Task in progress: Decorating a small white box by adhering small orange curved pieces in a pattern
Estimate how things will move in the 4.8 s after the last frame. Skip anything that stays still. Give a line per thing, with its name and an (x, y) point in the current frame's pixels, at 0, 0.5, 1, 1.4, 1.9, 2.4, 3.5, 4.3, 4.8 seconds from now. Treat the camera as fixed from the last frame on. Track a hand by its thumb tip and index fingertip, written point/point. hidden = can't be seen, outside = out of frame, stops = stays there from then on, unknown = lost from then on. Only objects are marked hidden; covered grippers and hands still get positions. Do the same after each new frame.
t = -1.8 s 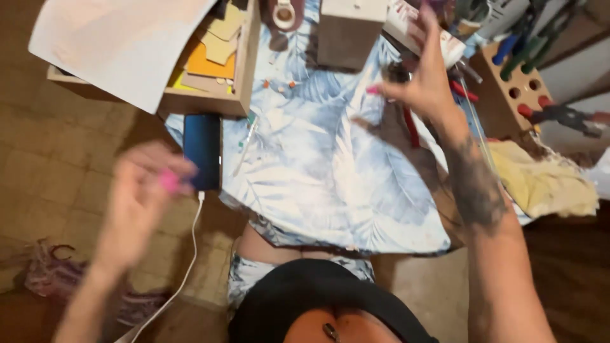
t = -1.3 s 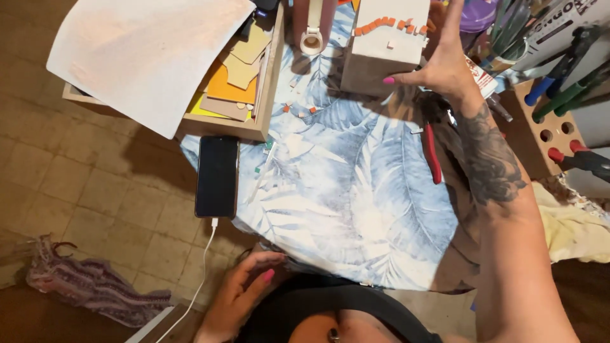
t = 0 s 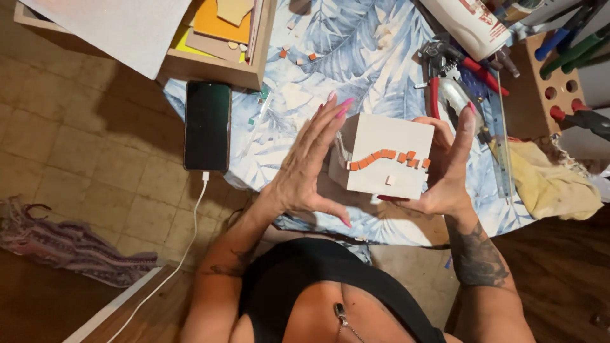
small white box: (383, 155) (377, 154) (374, 153) (380, 162) (376, 154) (377, 161) (364, 160) (359, 162) (358, 162)
small orange tile with white back: (390, 180) (383, 179) (385, 176) (381, 191) (381, 186) hidden hidden hidden hidden
left hand: (353, 229)/(344, 115) (395, 7)/(395, 33) (378, 115)/(368, 128) (374, 126)/(381, 136) (375, 123)/(378, 133) (375, 124)/(378, 135) (368, 120)/(383, 139) stops
right hand: (386, 200)/(470, 112) (383, 209)/(452, 104) (428, 137)/(425, 109) (424, 154)/(419, 131) (384, 204)/(403, 169) (406, 160)/(410, 151) (357, 178)/(366, 163) (352, 176)/(361, 166) (352, 176)/(360, 167)

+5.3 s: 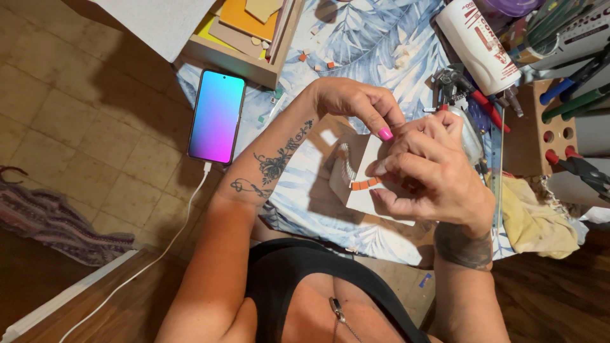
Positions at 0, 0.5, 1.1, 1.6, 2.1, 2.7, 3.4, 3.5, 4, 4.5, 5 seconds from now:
small white box: (373, 174) (380, 178) (394, 180) (390, 179) (380, 178) stops
left hand: (387, 139)/(400, 160) (389, 139)/(395, 159) (393, 135)/(400, 157) (386, 137)/(396, 156) (385, 140)/(385, 153) (385, 141)/(395, 162) (386, 139)/(394, 161) stops
right hand: (372, 191)/(376, 171) (372, 187)/(378, 178) (404, 95)/(411, 91) (409, 166)/(421, 144) (387, 193)/(404, 184) (374, 194)/(379, 176) (374, 189)/(378, 179) (375, 189)/(377, 179) (383, 193)/(390, 174) (380, 186)/(384, 176) (381, 184)/(382, 178)

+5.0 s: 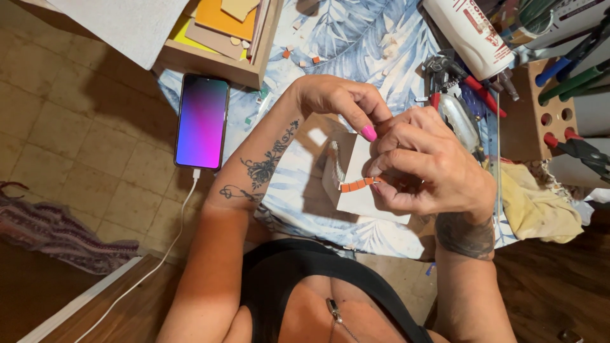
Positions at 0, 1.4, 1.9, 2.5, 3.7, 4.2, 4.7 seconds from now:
left hand: (372, 137)/(379, 155) (372, 139)/(371, 153) (371, 139)/(369, 150) (371, 139)/(372, 153) (369, 139)/(367, 147) (369, 137)/(379, 155) (373, 133)/(378, 152)
right hand: (370, 182)/(370, 175) (377, 179)/(380, 169) (377, 178)/(383, 168) (376, 181)/(381, 168) (383, 182)/(393, 170) (484, 173)/(497, 157) (399, 181)/(409, 172)

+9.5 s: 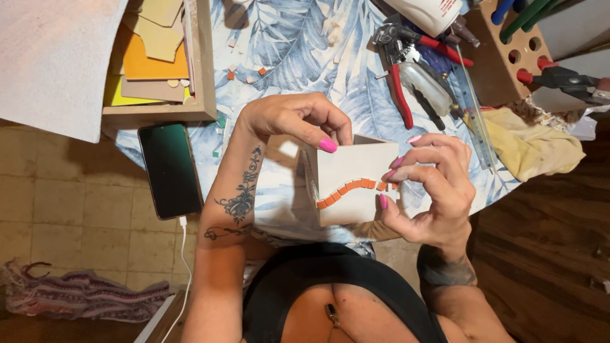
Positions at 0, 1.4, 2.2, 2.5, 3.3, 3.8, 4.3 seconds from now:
left hand: (332, 149)/(344, 162) (333, 150)/(343, 163) (337, 159)/(343, 168) stops

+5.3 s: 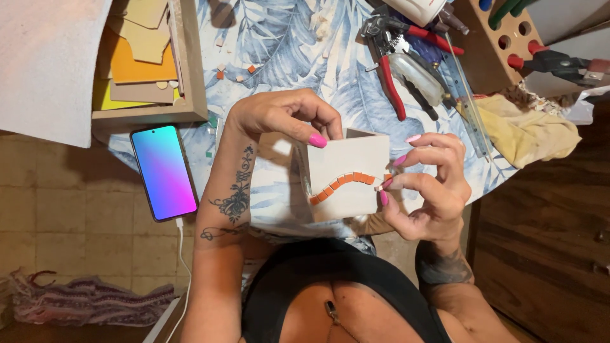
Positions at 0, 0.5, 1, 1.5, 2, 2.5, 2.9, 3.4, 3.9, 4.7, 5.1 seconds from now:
small white box: (345, 176) (345, 176) (342, 176) (344, 179) (353, 182) (355, 176) (346, 177) (336, 173) (333, 174) (339, 173) (339, 174)
small orange square tile: (379, 189) (377, 188) (384, 179) (398, 179) (373, 196) (379, 196) (379, 181) (366, 174) (365, 176) (366, 192) hidden
left hand: (326, 150)/(334, 161) (326, 151)/(336, 161) (319, 138)/(333, 143) (319, 142)/(337, 152) (337, 151)/(343, 159) (334, 148)/(338, 156) (328, 148)/(333, 157) (326, 145)/(330, 156) (325, 145)/(327, 154) (318, 139)/(334, 152) (318, 140)/(334, 152)
right hand: (379, 187)/(388, 188) (376, 196)/(388, 184) (395, 192)/(403, 180) (404, 182)/(408, 183) (381, 199)/(383, 202) (399, 191)/(423, 175) (375, 186)/(390, 160) (354, 180)/(365, 166) (352, 178)/(360, 166) (372, 163)/(375, 154) (362, 166)/(371, 160)

